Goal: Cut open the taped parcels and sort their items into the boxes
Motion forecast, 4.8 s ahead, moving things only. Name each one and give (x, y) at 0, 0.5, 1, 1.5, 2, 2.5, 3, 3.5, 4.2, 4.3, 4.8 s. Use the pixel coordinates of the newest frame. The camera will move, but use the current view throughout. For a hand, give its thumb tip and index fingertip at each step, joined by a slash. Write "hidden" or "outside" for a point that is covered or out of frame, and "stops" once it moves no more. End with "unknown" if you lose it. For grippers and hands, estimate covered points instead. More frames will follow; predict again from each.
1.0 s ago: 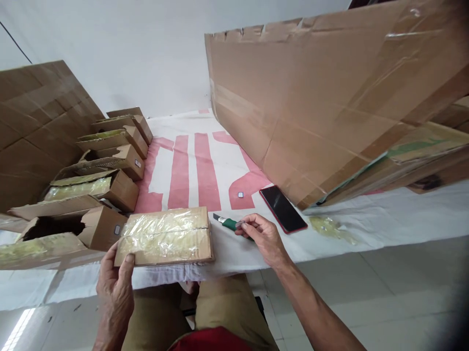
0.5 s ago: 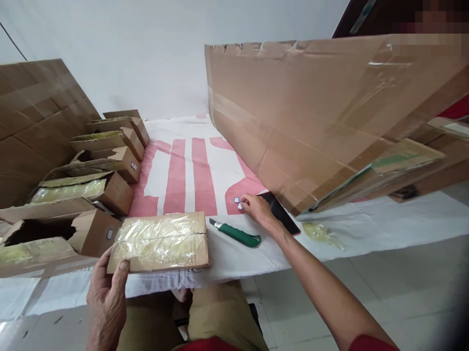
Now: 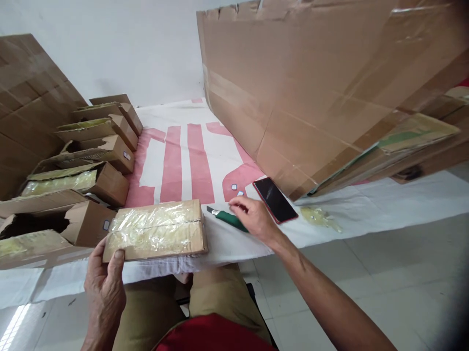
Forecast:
green utility knife: (230, 219) (230, 219) (230, 219) (230, 219) (228, 215) (167, 217) (139, 219) (137, 221) (146, 219) (144, 220) (212, 209)
small white label: hidden (205, 224) (236, 198) (232, 194) (228, 193) hidden hidden hidden hidden hidden hidden
left hand: (120, 246)/(110, 235) (120, 248)/(108, 236) (120, 247)/(110, 236) (121, 245)/(113, 233) (114, 236)/(105, 214) (130, 240)/(119, 203) (133, 241)/(118, 204) (133, 242)/(115, 204) (132, 242)/(117, 205) (132, 242)/(117, 206) (129, 242)/(115, 208)
right hand: (232, 205)/(228, 205) (207, 225)/(202, 226) (240, 197)/(237, 200) (234, 189)/(232, 191) (231, 218)/(225, 212) (174, 218)/(172, 211) (150, 218)/(154, 218) (148, 220)/(150, 221) (164, 214)/(165, 216) (166, 214)/(166, 217) (222, 202)/(230, 211)

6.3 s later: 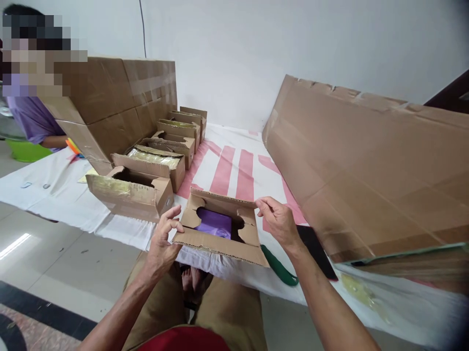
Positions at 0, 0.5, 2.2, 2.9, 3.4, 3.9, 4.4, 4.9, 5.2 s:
taped cardboard parcel: (220, 230) (225, 225) (223, 224) (221, 220) (222, 218) (222, 209) stops
purple tissue pack: (215, 224) (215, 224) (215, 224) (207, 221) (234, 208) (209, 223) (188, 166) (127, 201) (146, 178)
open cardboard box with taped flap: (132, 190) (132, 190) (160, 156) (155, 153) stops
left hand: (184, 231)/(180, 234) (163, 237)/(167, 226) (174, 174)/(156, 159) (187, 238)/(201, 238) (195, 234)/(209, 224) (192, 219)/(183, 180) (148, 195)/(141, 149) (118, 211)/(121, 199) (139, 186)/(139, 175)
right hand: (255, 200)/(252, 206) (246, 195)/(243, 195) (248, 205)/(246, 199) (217, 216)/(214, 220) (247, 193)/(245, 202) (238, 215)/(229, 206) (209, 199)/(243, 147) (150, 213)/(153, 191) (160, 189)/(164, 174)

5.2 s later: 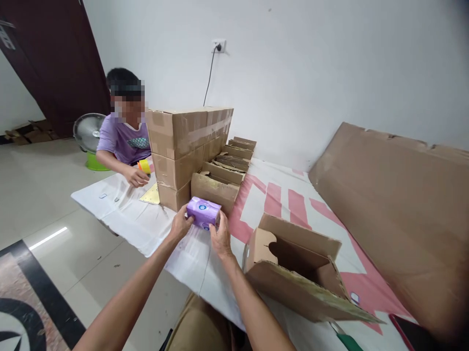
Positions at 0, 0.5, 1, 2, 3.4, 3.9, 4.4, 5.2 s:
taped cardboard parcel: (300, 271) (300, 271) (300, 271) (247, 268) (194, 219) (192, 216) stops
purple tissue pack: (203, 213) (208, 212) (222, 214) (222, 214) hidden hidden hidden hidden
left hand: (192, 218)/(192, 206) (199, 218)/(195, 205) (241, 280)/(231, 252) (210, 267)/(205, 257) unknown
right hand: (212, 226)/(217, 210) (209, 241)/(216, 221) outside (270, 308)/(287, 282) (211, 265)/(218, 240) (221, 261)/(218, 246) (237, 288)/(230, 281) (234, 288)/(228, 277)

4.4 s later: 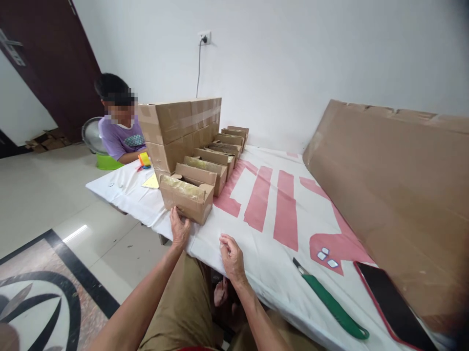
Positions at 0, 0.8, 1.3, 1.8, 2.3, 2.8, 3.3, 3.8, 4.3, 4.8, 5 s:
taped cardboard parcel: hidden hidden hidden hidden (147, 189) (147, 189) (147, 189) (142, 190) (145, 220) (234, 243) (250, 248)
right hand: (224, 245)/(218, 241) (222, 245)/(217, 239) (221, 245)/(218, 238) (222, 246)/(217, 240) (223, 246)/(218, 241) (223, 244)/(220, 239) (189, 228)/(186, 222) (152, 217)/(157, 197) (171, 248)/(177, 223) (259, 274)/(264, 256) (275, 287)/(281, 271)

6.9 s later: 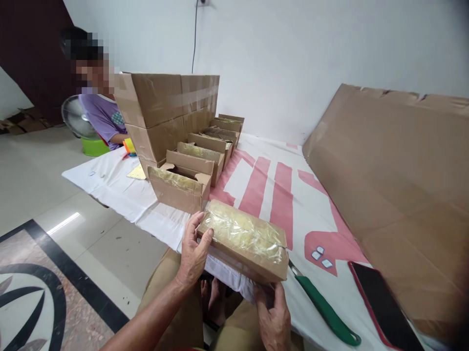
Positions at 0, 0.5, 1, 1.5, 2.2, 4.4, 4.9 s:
green utility knife: (322, 307) (322, 307) (322, 307) (322, 307) (322, 307) (322, 307) (306, 285)
small white label: hidden hidden hidden (237, 279) (256, 303) (327, 263) (327, 263)
left hand: (210, 228)/(203, 215) (210, 229)/(204, 216) outside (222, 283)/(227, 257) (266, 301)/(255, 287) unknown

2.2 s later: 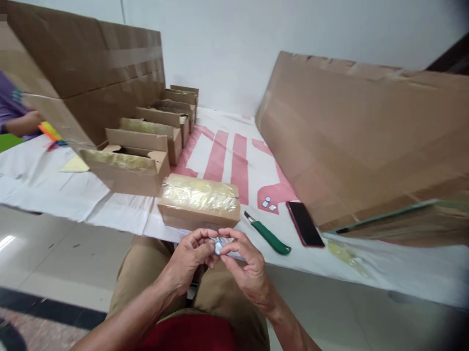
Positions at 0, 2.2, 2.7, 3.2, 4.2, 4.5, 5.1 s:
green utility knife: (267, 235) (267, 235) (260, 224) (278, 209) (184, 179) (185, 179) (189, 183)
small white label: (218, 247) (274, 205) stops
right hand: (224, 253)/(221, 256) (279, 227)/(273, 225) (266, 229)/(262, 223) (280, 207)/(276, 210) (201, 187)/(202, 189) (200, 186)/(202, 190) (205, 188)/(211, 193)

